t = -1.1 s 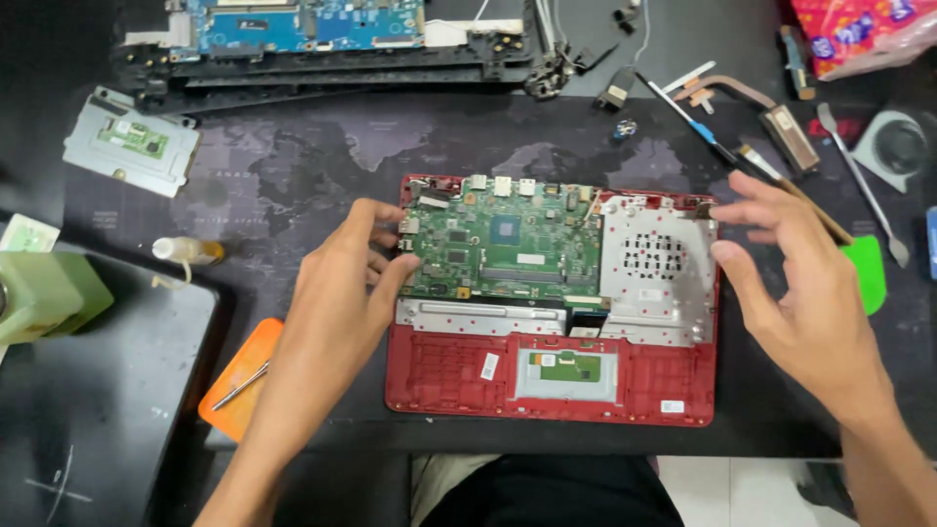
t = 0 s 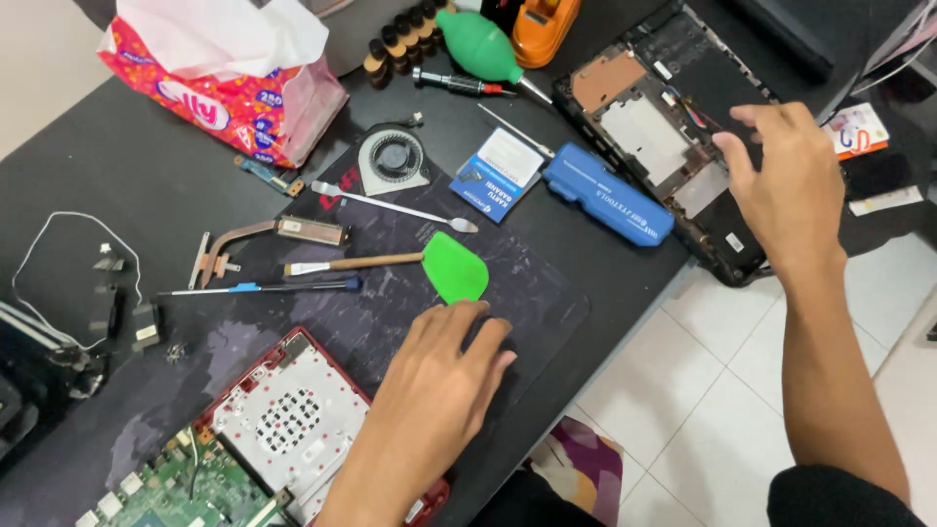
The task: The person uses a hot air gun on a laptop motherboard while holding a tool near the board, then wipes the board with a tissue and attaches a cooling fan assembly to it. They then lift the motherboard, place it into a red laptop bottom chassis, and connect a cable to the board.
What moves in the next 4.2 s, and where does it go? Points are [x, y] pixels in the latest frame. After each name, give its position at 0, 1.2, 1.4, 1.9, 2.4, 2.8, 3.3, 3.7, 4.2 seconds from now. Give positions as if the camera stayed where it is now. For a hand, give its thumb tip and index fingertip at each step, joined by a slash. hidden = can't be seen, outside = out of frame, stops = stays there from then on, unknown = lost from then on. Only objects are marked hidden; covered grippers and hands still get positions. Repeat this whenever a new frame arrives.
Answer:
black laptop speaker with wire: hidden [382, 393] [264, 520] outside outside outside outside outside outside
red laptop chassis with green motherboard: [242, 476] [242, 476] [242, 476] [242, 476] [242, 476] [242, 476] [242, 476] [202, 453] [213, 434]
left hand: [503, 359]/[500, 325] [358, 435]/[363, 393] outside outside outside outside outside outside outside
right hand: [722, 140]/[735, 122] [433, 240]/[405, 245] [276, 352]/[261, 352] [134, 519]/[113, 499] outside outside outside outside outside

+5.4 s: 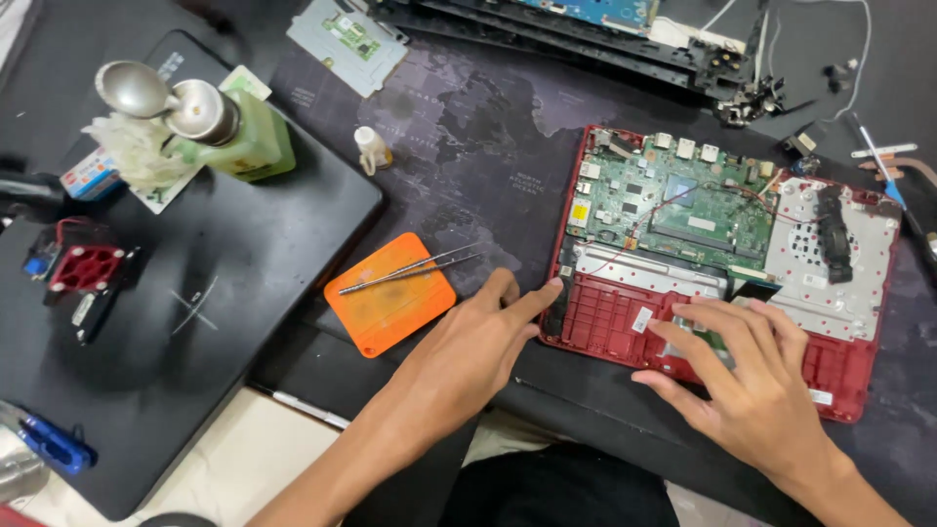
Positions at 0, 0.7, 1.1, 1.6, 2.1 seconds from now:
metal tweezers: [410, 269] [522, 262] [680, 257] [653, 276] [644, 278]
left hand: [528, 324]/[549, 277] [525, 268]/[534, 234] [662, 238]/[651, 221] [585, 227]/[595, 209] [579, 249]/[600, 216]
right hand: [644, 377]/[661, 324] [690, 296]/[696, 284] [700, 290]/[694, 249] [697, 291]/[683, 256] [715, 307]/[673, 258]

